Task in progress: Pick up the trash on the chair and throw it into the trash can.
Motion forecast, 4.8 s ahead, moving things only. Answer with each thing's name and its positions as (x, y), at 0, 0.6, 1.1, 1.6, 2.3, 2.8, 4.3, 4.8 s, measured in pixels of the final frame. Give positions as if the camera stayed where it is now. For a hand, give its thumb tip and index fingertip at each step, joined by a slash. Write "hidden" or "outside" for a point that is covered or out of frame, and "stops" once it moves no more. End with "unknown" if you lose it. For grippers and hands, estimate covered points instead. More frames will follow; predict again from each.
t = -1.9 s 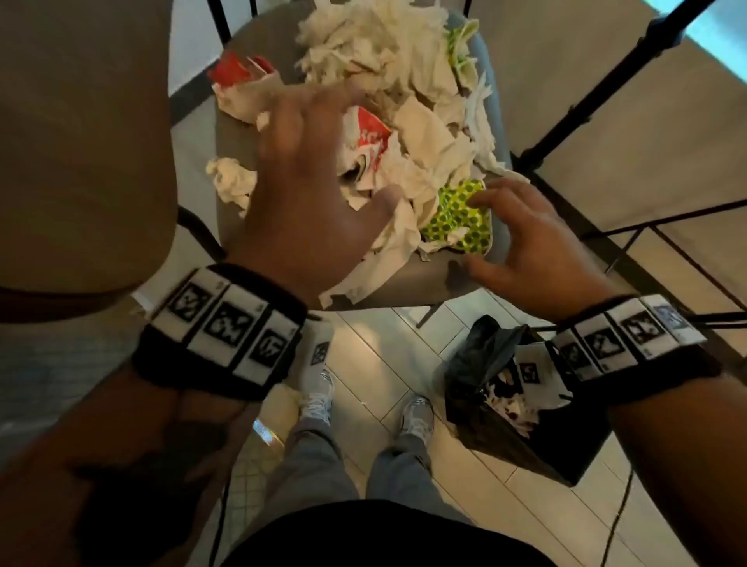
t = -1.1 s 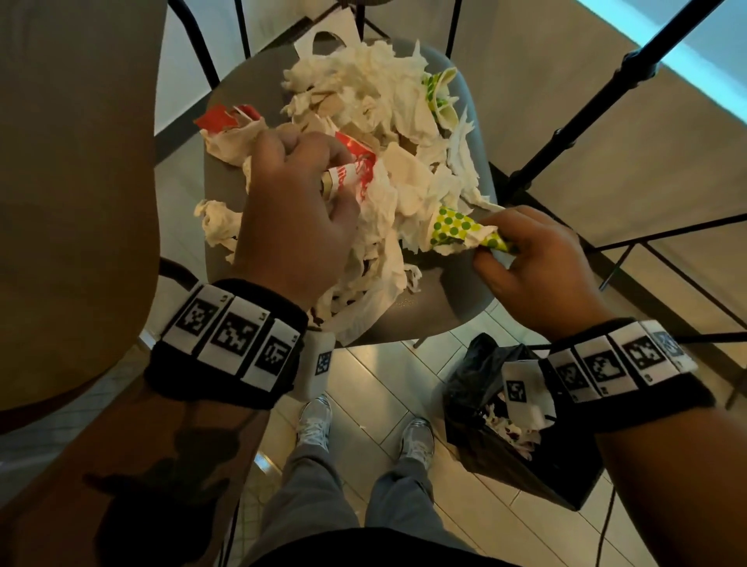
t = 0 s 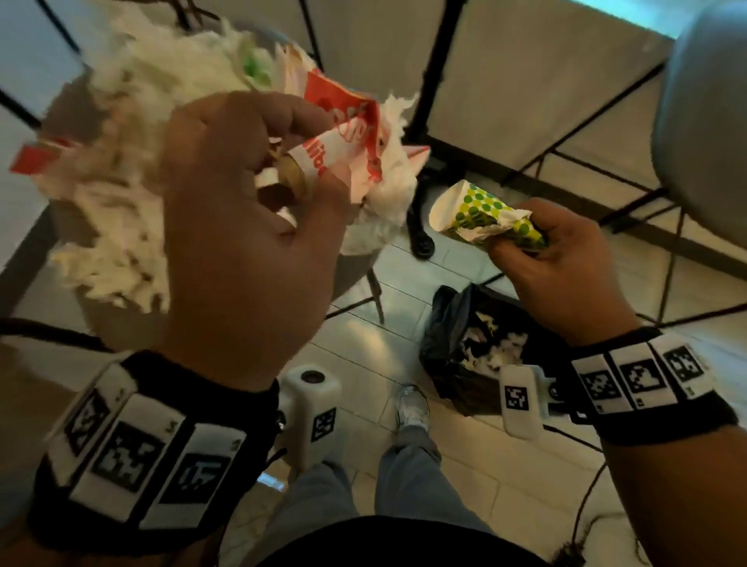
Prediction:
crushed red and white paper cup with tissue: (338, 146) (517, 341) (498, 341) hidden hidden hidden hidden hidden
green dotted paper cup: (484, 216) (543, 383) (502, 365) (522, 350) stops
bunch of torn white tissue: hidden hidden hidden hidden (116, 230) (116, 230) (124, 192) (415, 271)
crumpled white tissue wad: (164, 267) (164, 267) (164, 267) (164, 267) (164, 267) (164, 267) (185, 146) (517, 311)
left hand: (336, 161)/(318, 127) (512, 343)/(521, 334) (500, 357)/(492, 326) (482, 347)/(480, 333) (228, 349)/(227, 320) (198, 289)/(119, 210) (90, 198)/(41, 189) unknown
right hand: (487, 237)/(482, 228) (563, 389)/(563, 388) (522, 364)/(534, 372) (517, 382)/(519, 379) (347, 248)/(345, 240) (222, 327)/(213, 239) (310, 139)/(303, 142) unknown

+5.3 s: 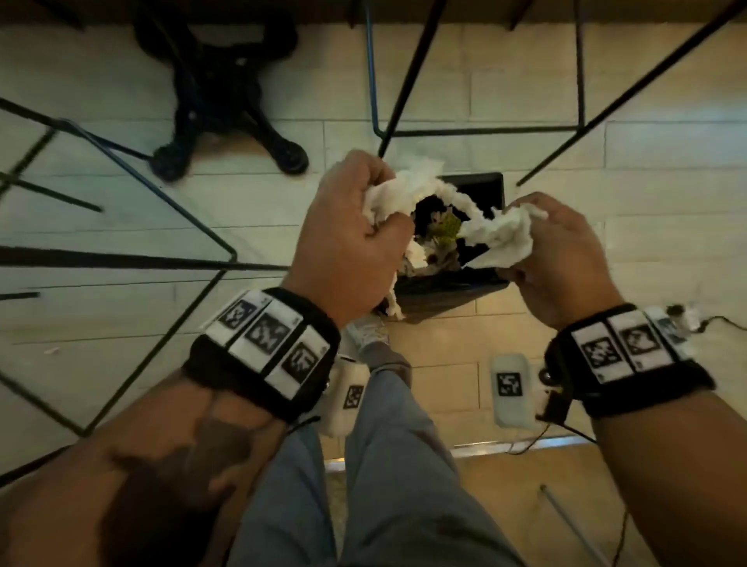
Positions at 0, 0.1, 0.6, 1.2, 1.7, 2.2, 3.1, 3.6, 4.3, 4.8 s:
bunch of torn white tissue: (403, 199) (418, 212) (408, 231) hidden hidden hidden hidden hidden hidden hidden
crumpled white tissue wad: (502, 234) (485, 242) (441, 241) hidden hidden hidden hidden hidden hidden hidden
green dotted paper cup: outside outside outside outside outside outside outside hidden (378, 191) (389, 241)
crumpled white paper with tissue: outside outside outside outside outside outside outside hidden (489, 188) (446, 234)
left hand: (399, 216)/(391, 200) (416, 222)/(412, 208) (416, 229)/(394, 216) (360, 251)/(346, 232) outside outside outside unknown
right hand: (506, 230)/(508, 226) (489, 243)/(488, 240) (454, 243)/(463, 243) (435, 250)/(430, 250) outside unknown

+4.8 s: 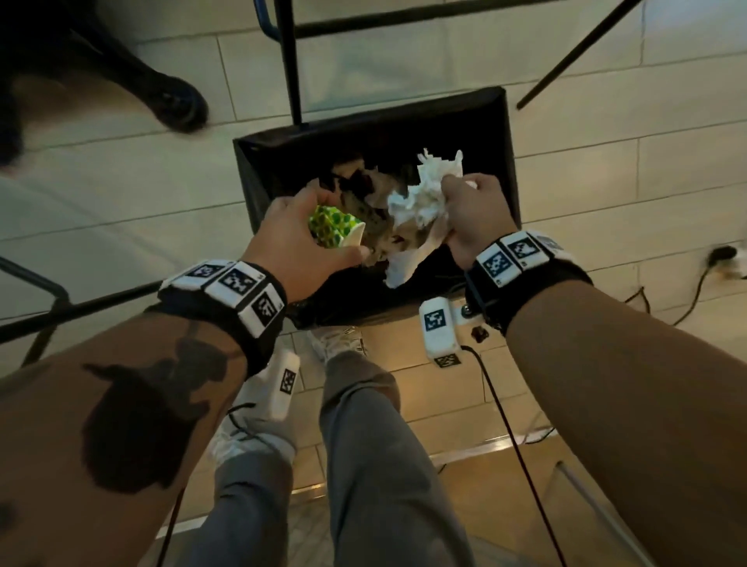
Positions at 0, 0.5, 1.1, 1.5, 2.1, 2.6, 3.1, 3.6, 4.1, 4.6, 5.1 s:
green dotted paper cup: (334, 227) (329, 249) stops
crumpled white paper with tissue: (420, 208) (383, 195) hidden hidden hidden hidden hidden hidden hidden hidden hidden
flattened white paper cup: hidden hidden hidden hidden hidden hidden hidden (314, 246) (341, 206) stops
left hand: (365, 250)/(334, 197) (325, 284)/(267, 191) unknown
right hand: (436, 185)/(445, 189) (406, 218)/(417, 211) unknown

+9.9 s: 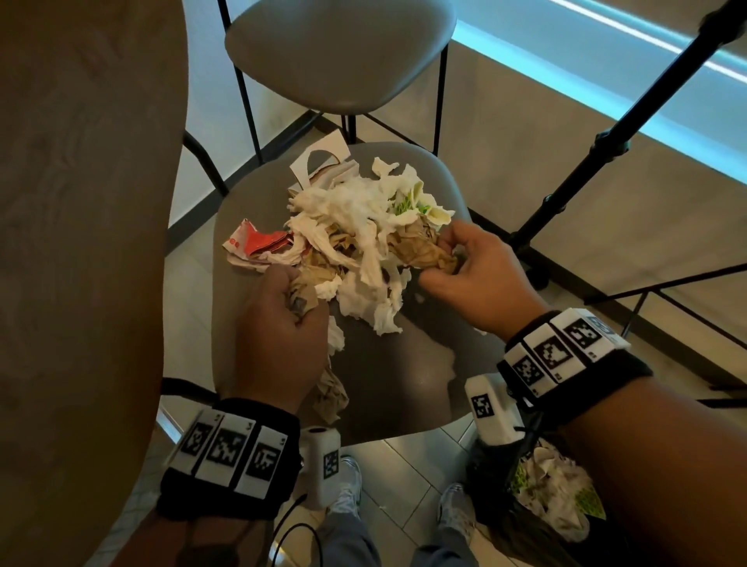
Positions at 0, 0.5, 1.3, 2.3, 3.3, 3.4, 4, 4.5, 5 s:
long crumpled brown napkin with tissue: (313, 306) (319, 330) (319, 344) (309, 352) (653, 480) (637, 489) (598, 487) hidden hidden
crumpled brown napkin wad: (420, 247) (458, 295) (478, 308) (526, 264) (737, 551) (697, 543) (604, 497) hidden hidden
left hand: (315, 293)/(309, 302) (329, 305)/(319, 305) (325, 323)/(320, 325) (312, 328)/(309, 336) (651, 460)/(654, 461) (639, 471)/(643, 470) (602, 478)/(563, 443) (560, 452)/(551, 420) (337, 346)/(315, 308)
right hand: (419, 272)/(435, 259) (446, 319)/(456, 308) (465, 328)/(478, 313) (516, 315)/(490, 269) outside/(712, 550) (679, 557)/(684, 550) (605, 546)/(615, 549) (576, 456)/(574, 448) (418, 288)/(444, 229)

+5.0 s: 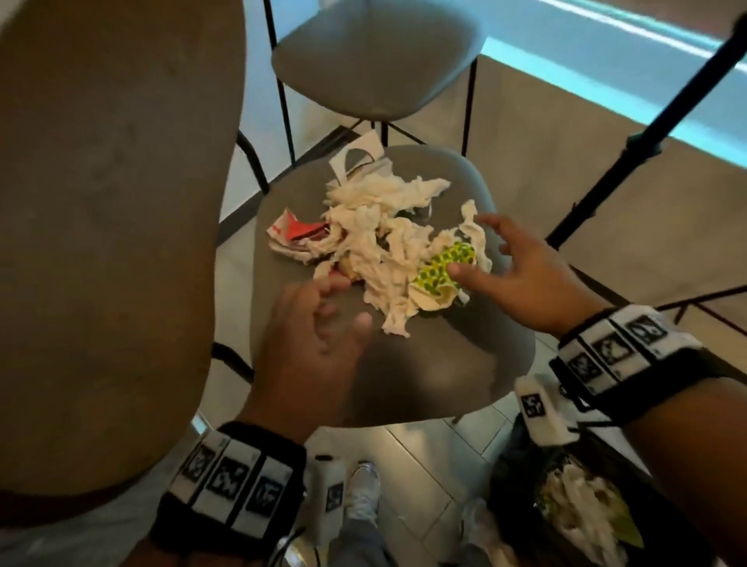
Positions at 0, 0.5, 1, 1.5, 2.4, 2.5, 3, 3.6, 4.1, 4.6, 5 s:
crushed red and white paper cup: (300, 235) (300, 227) (291, 232) (368, 218) (643, 498) (632, 500) (654, 472) hidden hidden hidden hidden
crushed green dotted paper cup: (444, 272) (438, 273) (476, 261) (588, 287) (691, 566) (677, 562) (641, 538) hidden hidden hidden hidden
large clump of shredded white tissue: (383, 257) (383, 257) (383, 257) (383, 257) (383, 257) (383, 257) (383, 257) (383, 257) (383, 257) (399, 262) (419, 251)
twisted white tissue strip: hidden hidden hidden (467, 246) (467, 246) (467, 246) (467, 246) (467, 246) (467, 246) (456, 260) (524, 266)
left hand: (372, 315)/(353, 279) (330, 222)/(269, 189) (314, 235)/(264, 197) (407, 217)/(337, 178) (646, 511)/(643, 470) (637, 512)/(626, 465) (619, 531)/(594, 453) (496, 419)/(490, 387) (414, 269)/(378, 201) (373, 245)/(377, 232) (405, 228)/(409, 221)
right hand: (448, 268)/(475, 217) (417, 297)/(423, 243) (456, 281)/(468, 229) (577, 303)/(588, 249) (684, 562)/(688, 559) (682, 550)/(678, 555) outside (546, 341)/(541, 320) (421, 289)/(427, 231) (458, 251)/(455, 259) (514, 229)/(504, 243)

